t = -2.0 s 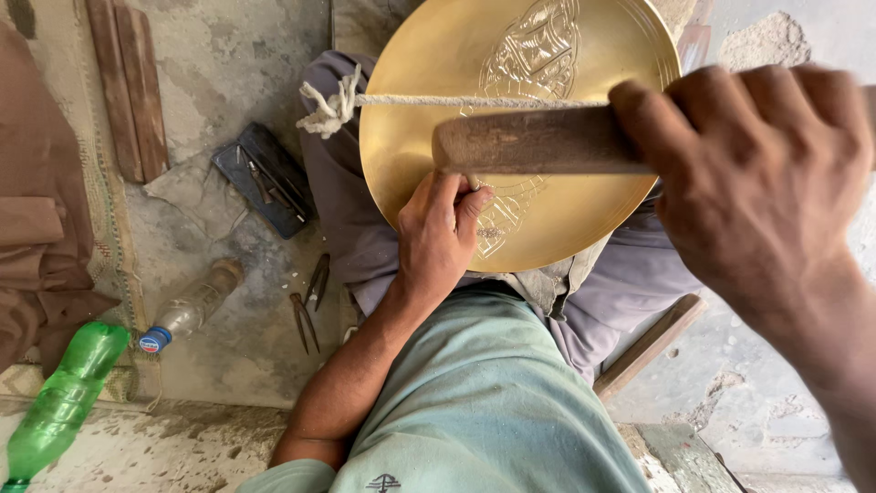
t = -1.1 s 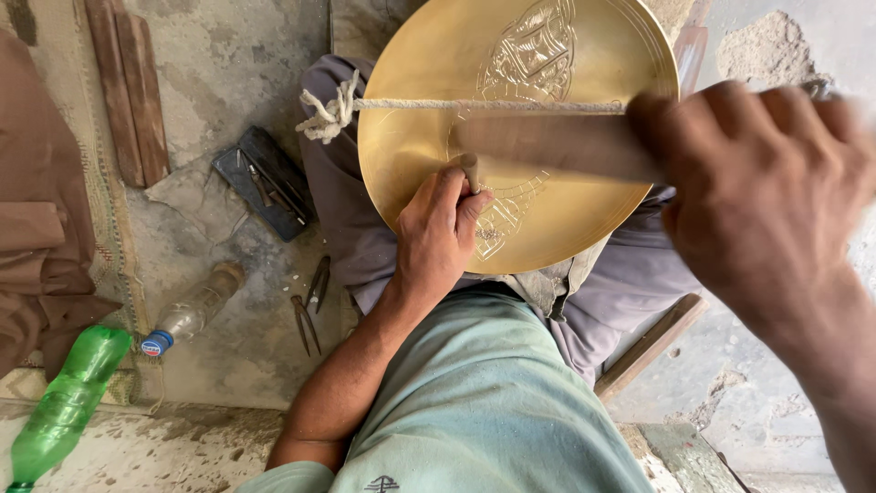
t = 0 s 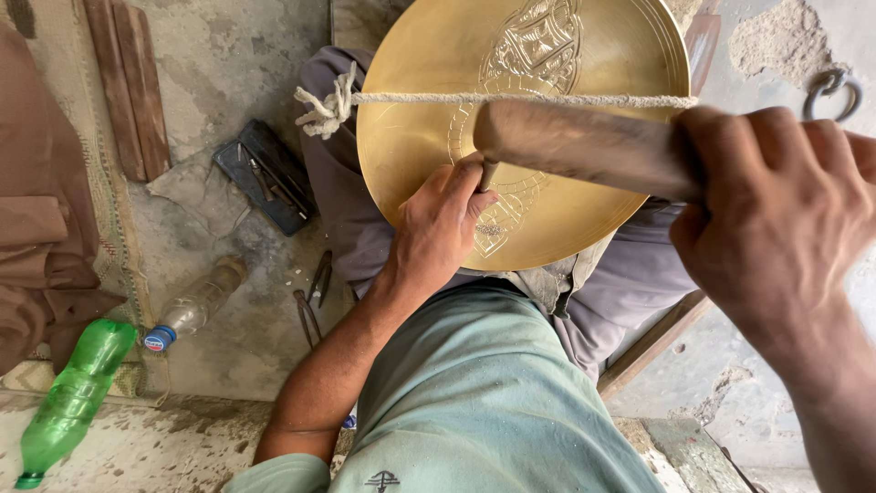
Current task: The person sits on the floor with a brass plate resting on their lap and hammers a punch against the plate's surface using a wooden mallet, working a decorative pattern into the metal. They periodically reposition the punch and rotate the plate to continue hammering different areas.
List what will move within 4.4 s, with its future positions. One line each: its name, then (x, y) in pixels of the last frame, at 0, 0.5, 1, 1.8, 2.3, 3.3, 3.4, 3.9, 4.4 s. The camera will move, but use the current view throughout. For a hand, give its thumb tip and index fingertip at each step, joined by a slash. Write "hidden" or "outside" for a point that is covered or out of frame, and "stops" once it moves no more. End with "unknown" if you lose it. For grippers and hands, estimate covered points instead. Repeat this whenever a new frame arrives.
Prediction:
wooden mallet stick: (684, 162) (684, 162) (688, 175) (696, 184) (693, 187) (695, 213) (688, 207) (687, 216) (715, 253)
metal punch: (485, 178) (493, 175) (500, 177) (500, 179) (501, 179) (503, 178) (504, 179) (507, 179) (333, 202)
left hand: (494, 196)/(486, 158) (498, 199)/(493, 161) (500, 201)/(499, 162) (495, 201)/(499, 168) (494, 201)/(500, 166) (495, 203)/(505, 165) (494, 204)/(507, 165) (497, 202)/(509, 166) (380, 215)/(350, 192)
right hand: (715, 173)/(705, 135) (720, 188)/(709, 146) (706, 181)/(708, 144) (710, 184)/(704, 151) (712, 197)/(708, 150) (714, 239)/(715, 192) (699, 222)/(711, 188) (716, 234)/(709, 204) (665, 256)/(694, 246)

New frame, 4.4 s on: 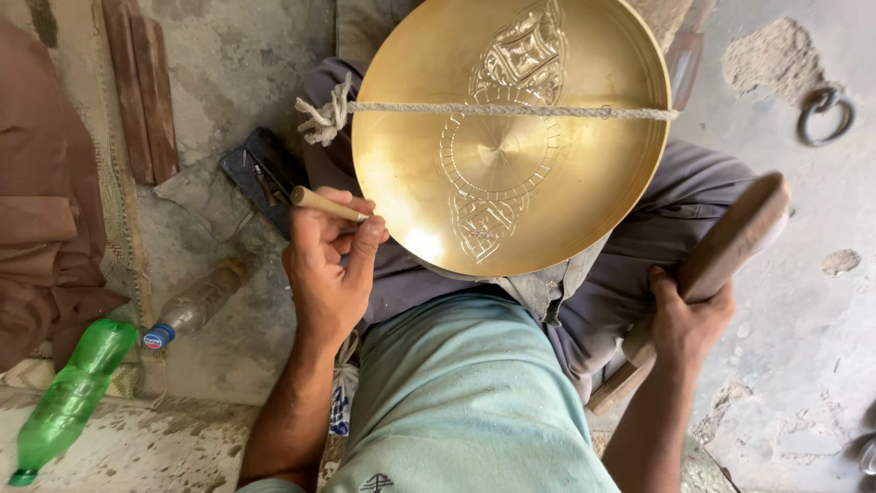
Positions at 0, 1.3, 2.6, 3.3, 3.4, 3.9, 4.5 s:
wooden mallet stick: (712, 267) (687, 250) (674, 119) (677, 136) (681, 119) (700, 152) (697, 154)
metal punch: (331, 207) (465, 136) (484, 157) (491, 159) (491, 160) (477, 151) (504, 161)
left hand: (377, 220)/(349, 198) (486, 155)/(469, 142) (497, 176)/(483, 157) (500, 182)/(491, 149) (500, 183)/(490, 152) (490, 177)/(476, 156) (497, 188)/(500, 154)
right hand: (662, 270)/(691, 260) (648, 250)/(670, 244) (689, 135)/(686, 70) (705, 146)/(698, 86) (691, 152)/(707, 82) (718, 182)/(734, 132) (706, 165)/(722, 118)

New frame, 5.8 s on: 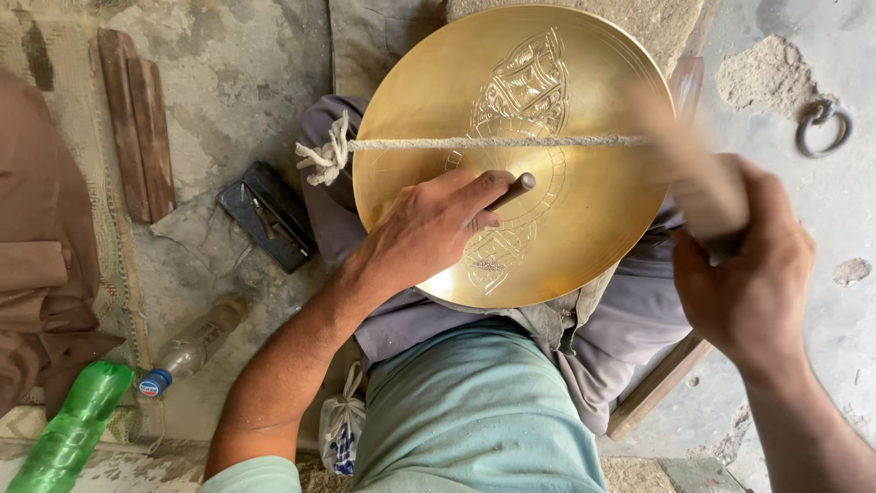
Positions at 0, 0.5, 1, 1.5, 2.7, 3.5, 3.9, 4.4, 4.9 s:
wooden mallet stick: (705, 194) (746, 179) (673, 227) (709, 226) (663, 246) (672, 250) (746, 246) (709, 237) (750, 236)
metal punch: (509, 194) (512, 200) (516, 204) (523, 208) (519, 211) (521, 209) (520, 207) (506, 208) (475, 188)
left hand: (496, 219)/(511, 178) (494, 223)/(515, 184) (496, 226)/(514, 190) (495, 228)/(518, 192) (492, 227)/(520, 197) (488, 222)/(516, 196) (492, 223)/(518, 191) (492, 233)/(512, 189) (480, 215)/(480, 168)
right hand: (693, 233)/(711, 172) (678, 240)/(708, 194) (679, 252)/(693, 206) (665, 255)/(702, 208) (670, 257)/(688, 212) (672, 272)/(690, 227) (653, 275)/(692, 229) (682, 264)/(728, 230) (671, 280)/(723, 237)

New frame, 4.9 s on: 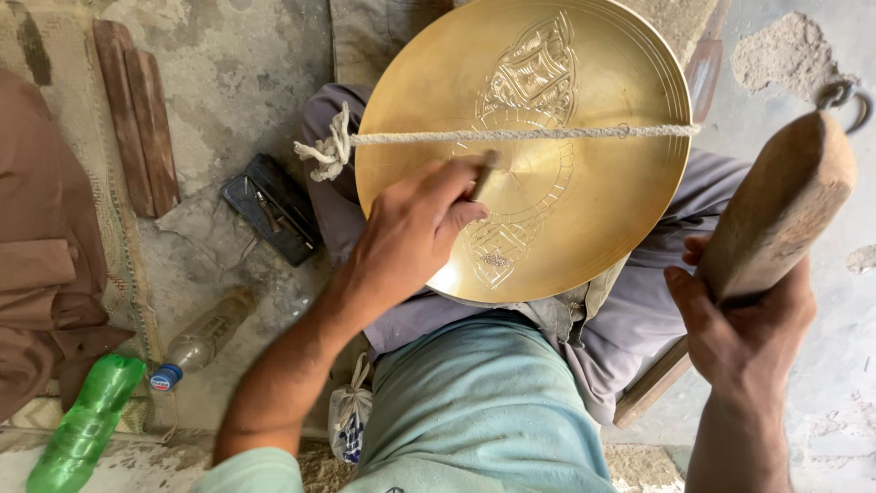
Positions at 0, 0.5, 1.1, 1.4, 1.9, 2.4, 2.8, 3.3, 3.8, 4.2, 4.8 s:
wooden mallet stick: (764, 226) (698, 171) (668, 116) (637, 119) (620, 91) (666, 116) (619, 116) (674, 52) (663, 136) (643, 110) (637, 128)
metal punch: (480, 179) (446, 198) (470, 190) (473, 199) (471, 188) (482, 198) (476, 197) (471, 195) (480, 205) stops
left hand: (486, 207)/(486, 159) (479, 200)/(448, 195) (493, 192)/(467, 196) (494, 196)/(470, 191) (493, 200)/(465, 180) (502, 205)/(476, 198) (497, 204)/(471, 201) (496, 207)/(468, 190) (500, 205)/(475, 204) (495, 211)/(467, 192) (497, 209)/(468, 204)
right hand: (681, 271)/(736, 226) (736, 192)/(748, 141) (670, 76)/(623, 64) (675, 76)/(642, 70) (675, 87)/(654, 74) (674, 93)/(652, 77) (669, 87)/(637, 73) (679, 116)/(686, 54) (701, 109)/(679, 86) (687, 114)/(704, 109) (706, 100)/(679, 96)

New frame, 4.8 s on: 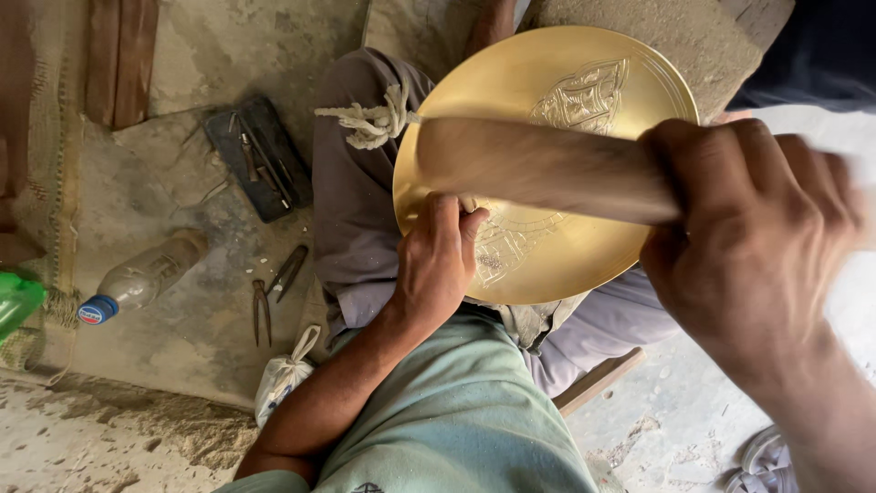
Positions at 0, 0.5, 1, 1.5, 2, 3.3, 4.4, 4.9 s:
wooden mallet stick: (637, 178) (665, 192) (610, 187) (613, 144) (631, 133) (715, 267) (628, 276) (643, 276)
metal punch: (468, 203) (467, 204) (465, 203) (464, 202) (462, 205) (289, 212) (415, 193) (504, 177)
left hand: (486, 216)/(461, 204) (484, 215)/(462, 208) (481, 218)/(457, 205) (483, 219)/(461, 195) (482, 222)/(459, 200) (337, 220)/(299, 206) (437, 221)/(425, 196) (516, 196)/(515, 159)
right hand: (698, 171)/(678, 161) (670, 183)/(671, 180) (664, 181)/(659, 183) (664, 155)/(659, 155) (663, 188)/(667, 147) (663, 283)/(694, 277) (595, 273)/(620, 286) (608, 295)/(634, 280)

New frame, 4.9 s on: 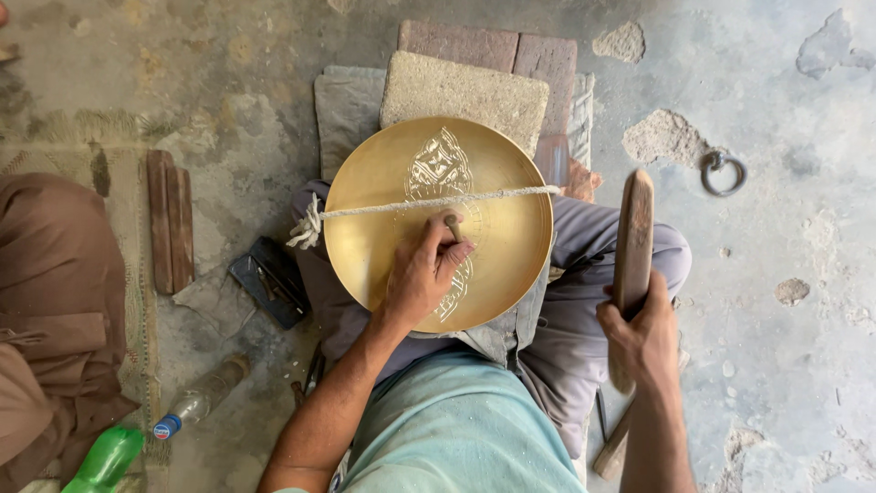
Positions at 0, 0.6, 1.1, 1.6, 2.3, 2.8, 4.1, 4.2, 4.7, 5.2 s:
wooden mallet stick: (631, 274) (624, 196) (617, 197) (619, 198) (634, 212) (631, 214) (667, 215) (626, 236) (626, 242) (618, 243)
metal punch: (456, 231) (470, 236) (477, 236) (479, 239) (481, 241) (480, 242) stops
left hand: (471, 242)/(459, 214) (482, 250)/(471, 231) (488, 254)/(477, 231) (488, 256)/(477, 232) (489, 258)/(481, 230) (488, 260)/(482, 233) (482, 265)/(479, 230) stops
right hand: (605, 303)/(627, 281) (631, 199)/(615, 162) (631, 213)/(632, 170) (627, 217)/(625, 180) (640, 214)/(625, 181) (644, 221)/(624, 182) (616, 256)/(633, 207) (635, 251)/(631, 207) (621, 245)/(616, 210) (616, 251)/(615, 225)

